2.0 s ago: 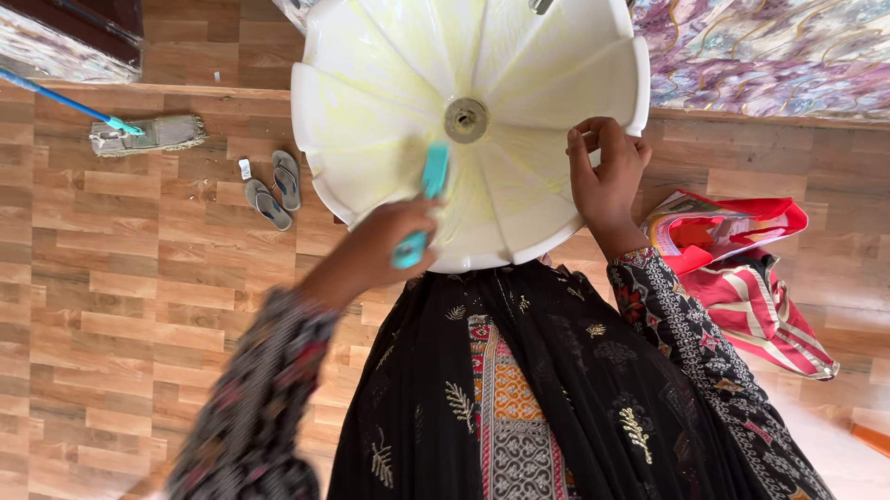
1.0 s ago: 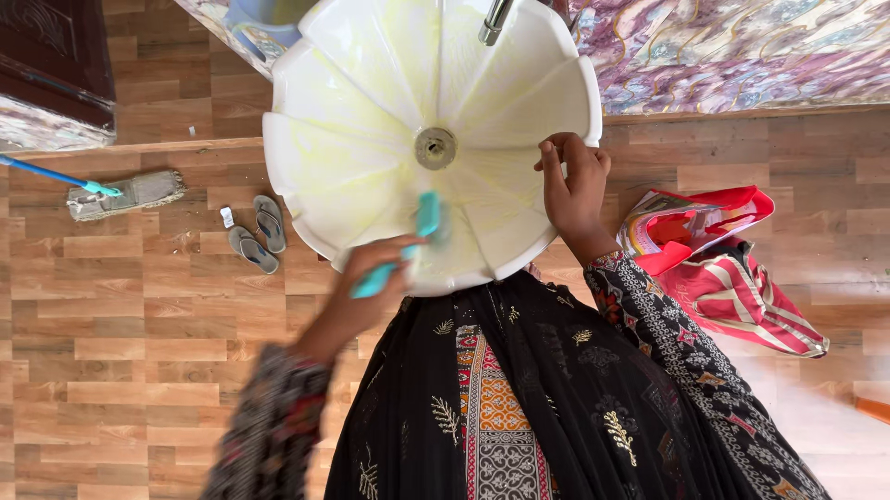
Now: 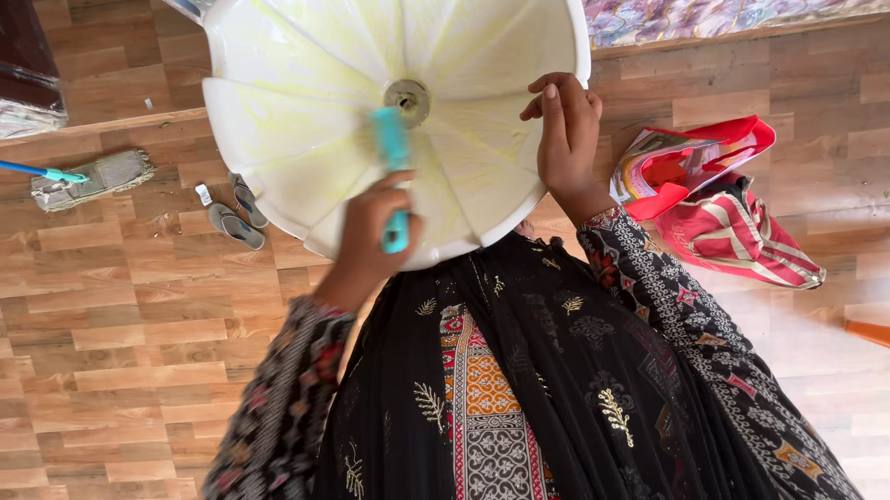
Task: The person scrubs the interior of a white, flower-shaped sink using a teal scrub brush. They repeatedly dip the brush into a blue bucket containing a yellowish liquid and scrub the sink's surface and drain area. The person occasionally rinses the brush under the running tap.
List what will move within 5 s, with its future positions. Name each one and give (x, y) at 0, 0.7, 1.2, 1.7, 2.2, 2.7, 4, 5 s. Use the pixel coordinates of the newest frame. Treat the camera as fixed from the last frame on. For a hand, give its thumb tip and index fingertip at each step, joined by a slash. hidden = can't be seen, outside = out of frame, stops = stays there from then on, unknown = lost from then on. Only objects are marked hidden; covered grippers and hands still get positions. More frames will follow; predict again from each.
teal scrub brush: (396, 178) (495, 196) (481, 179) (359, 99) (347, 42) (367, 44) (404, 184) (411, 176)
left hand: (415, 214)/(401, 218) (495, 247)/(490, 218) (489, 243)/(487, 210) (410, 153)/(416, 126) (399, 118)/(393, 104) (401, 99)/(389, 96) (450, 215)/(431, 202) (409, 193)/(362, 118)
right hand: (552, 86)/(533, 89) (550, 86)/(532, 92) (548, 99)/(532, 101) (549, 98)/(533, 98) (550, 98)/(533, 99) (557, 98)/(540, 97) (432, 221)/(411, 160) (422, 194)/(413, 173)

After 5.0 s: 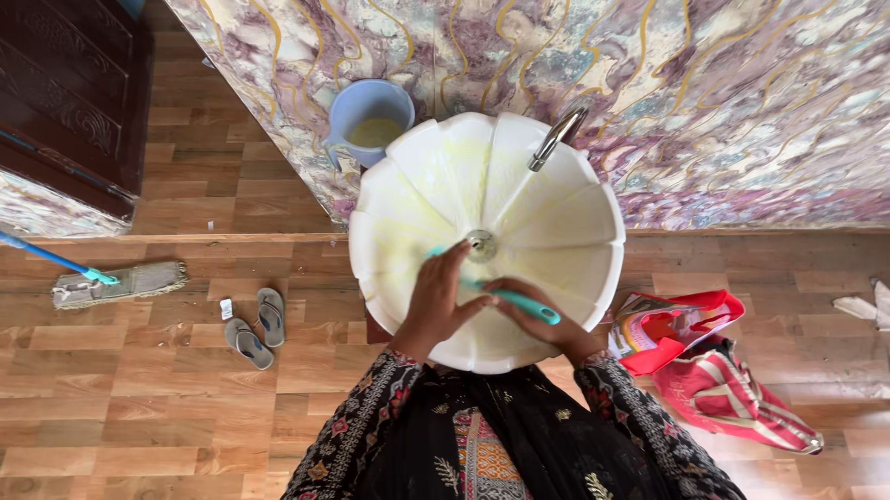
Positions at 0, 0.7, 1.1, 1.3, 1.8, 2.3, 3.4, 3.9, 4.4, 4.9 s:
teal scrub brush: (489, 287) (517, 267) (529, 275) (519, 279) (500, 291) (503, 300) (520, 273) (549, 240) (531, 249) (526, 260)
left hand: (491, 297)/(465, 244) (468, 275)/(442, 245) (454, 265)/(449, 246) (451, 261)/(448, 245) (434, 246)/(430, 237) (431, 247)/(428, 241) (450, 250)/(436, 219) (446, 249)/(434, 221) (467, 258)/(456, 261) (444, 245)/(440, 243)
right hand: (497, 301)/(490, 285) (498, 295)/(505, 265) (524, 280)/(519, 275) (516, 285)/(508, 281) (499, 327)/(486, 278) (496, 305)/(480, 298) (513, 282)/(512, 271) (553, 241)/(545, 232) (528, 266)/(530, 264) (530, 266)/(534, 261)

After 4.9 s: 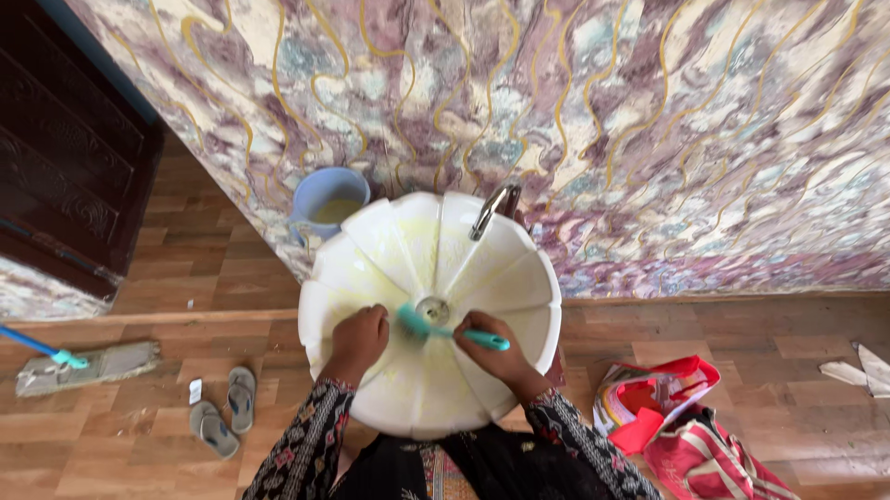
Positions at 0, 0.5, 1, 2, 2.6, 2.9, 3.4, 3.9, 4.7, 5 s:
teal scrub brush: (453, 332) (462, 305) (463, 336) (452, 320) (488, 291) (443, 333) (466, 307) (491, 294) (426, 304) (436, 308)
left hand: (385, 321)/(382, 319) (390, 335)/(390, 333) (401, 318)/(393, 321) (380, 310)/(373, 316) (398, 315)/(391, 320) (390, 310)/(383, 315) (384, 309)/(377, 315) (403, 317)/(395, 322) (410, 340)/(415, 315) (408, 348)/(428, 328)
right hand: (456, 338)/(462, 333) (454, 325)/(456, 313) (461, 342)/(459, 340) (456, 340)/(454, 325) (474, 313)/(480, 303) (449, 352)/(447, 339) (467, 324)/(468, 311) (485, 316)/(488, 302) (437, 365)/(434, 308) (474, 318)/(477, 299)

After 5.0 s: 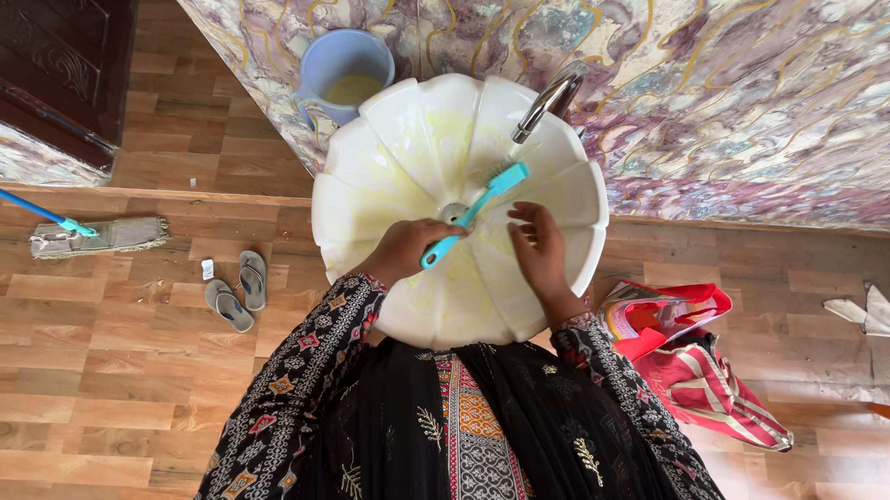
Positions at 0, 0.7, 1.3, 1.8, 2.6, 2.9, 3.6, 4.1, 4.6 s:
teal scrub brush: (473, 212) (461, 238) (428, 223) (422, 205) (399, 191) (384, 191) (391, 206) (432, 238) (411, 159)
left hand: (438, 250)/(462, 233) (438, 243)/(446, 241) (417, 238)/(420, 236) (419, 227)/(419, 223) (401, 213)/(399, 209) (391, 223)/(389, 215) (402, 234)/(399, 231) (433, 257)/(429, 253) (404, 189)/(404, 182)
right hand: (512, 228)/(518, 208) (541, 215)/(541, 208) (533, 216)/(530, 209) (545, 218)/(543, 212) (526, 202)/(528, 192) (533, 208)/(530, 197) (546, 213)/(544, 199) (535, 210)/(532, 196) (540, 210)/(539, 199)

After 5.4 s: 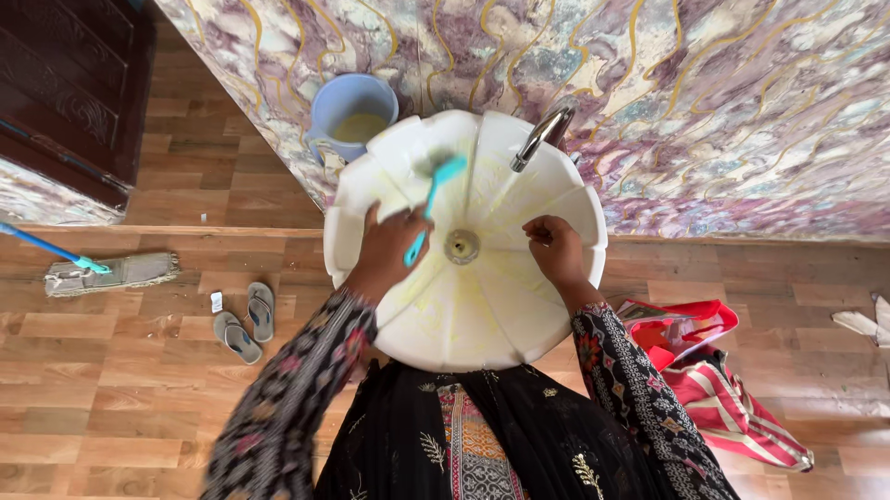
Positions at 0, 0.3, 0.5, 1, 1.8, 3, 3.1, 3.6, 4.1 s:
teal scrub brush: (430, 208) (477, 261) (483, 222) (468, 240) (459, 295) (476, 294) (482, 313) (456, 311) (419, 318)
left hand: (428, 243)/(431, 229) (468, 297)/(469, 286) (471, 252)/(478, 230) (458, 270)/(463, 243) (456, 320)/(456, 310) (470, 322)/(472, 314) (471, 334)/(475, 328) (438, 319)/(443, 316) (402, 325)/(408, 324)
right hand: (535, 241)/(530, 230) (536, 230)/(537, 220) (540, 232)/(541, 224) (547, 230)/(551, 220) (560, 223)/(579, 218) (560, 225)/(578, 221) (557, 225)/(574, 219) (552, 224)/(568, 219) (565, 227)/(583, 221)

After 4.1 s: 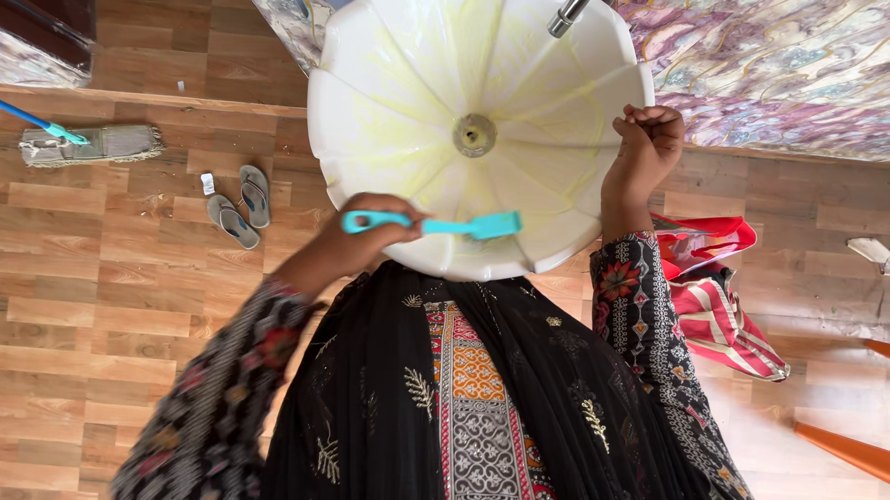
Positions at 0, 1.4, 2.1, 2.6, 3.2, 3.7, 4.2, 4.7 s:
teal scrub brush: (431, 225) (407, 200) (356, 201) (355, 179) (397, 153) (446, 163) (425, 138) (439, 129)
left hand: (410, 232)/(417, 232) (406, 198)/(398, 190) (354, 218)/(354, 211) (368, 201)/(364, 194) (397, 185)/(397, 175) (441, 189)/(437, 181) (420, 152)/(421, 147) (438, 128)/(432, 129)
right hand: (622, 123)/(649, 117) (601, 124)/(625, 115) (602, 116)/(625, 107) (591, 118)/(613, 105) (596, 121)/(618, 110) (593, 116)/(614, 104) (581, 115)/(598, 101) (588, 119)/(606, 107)

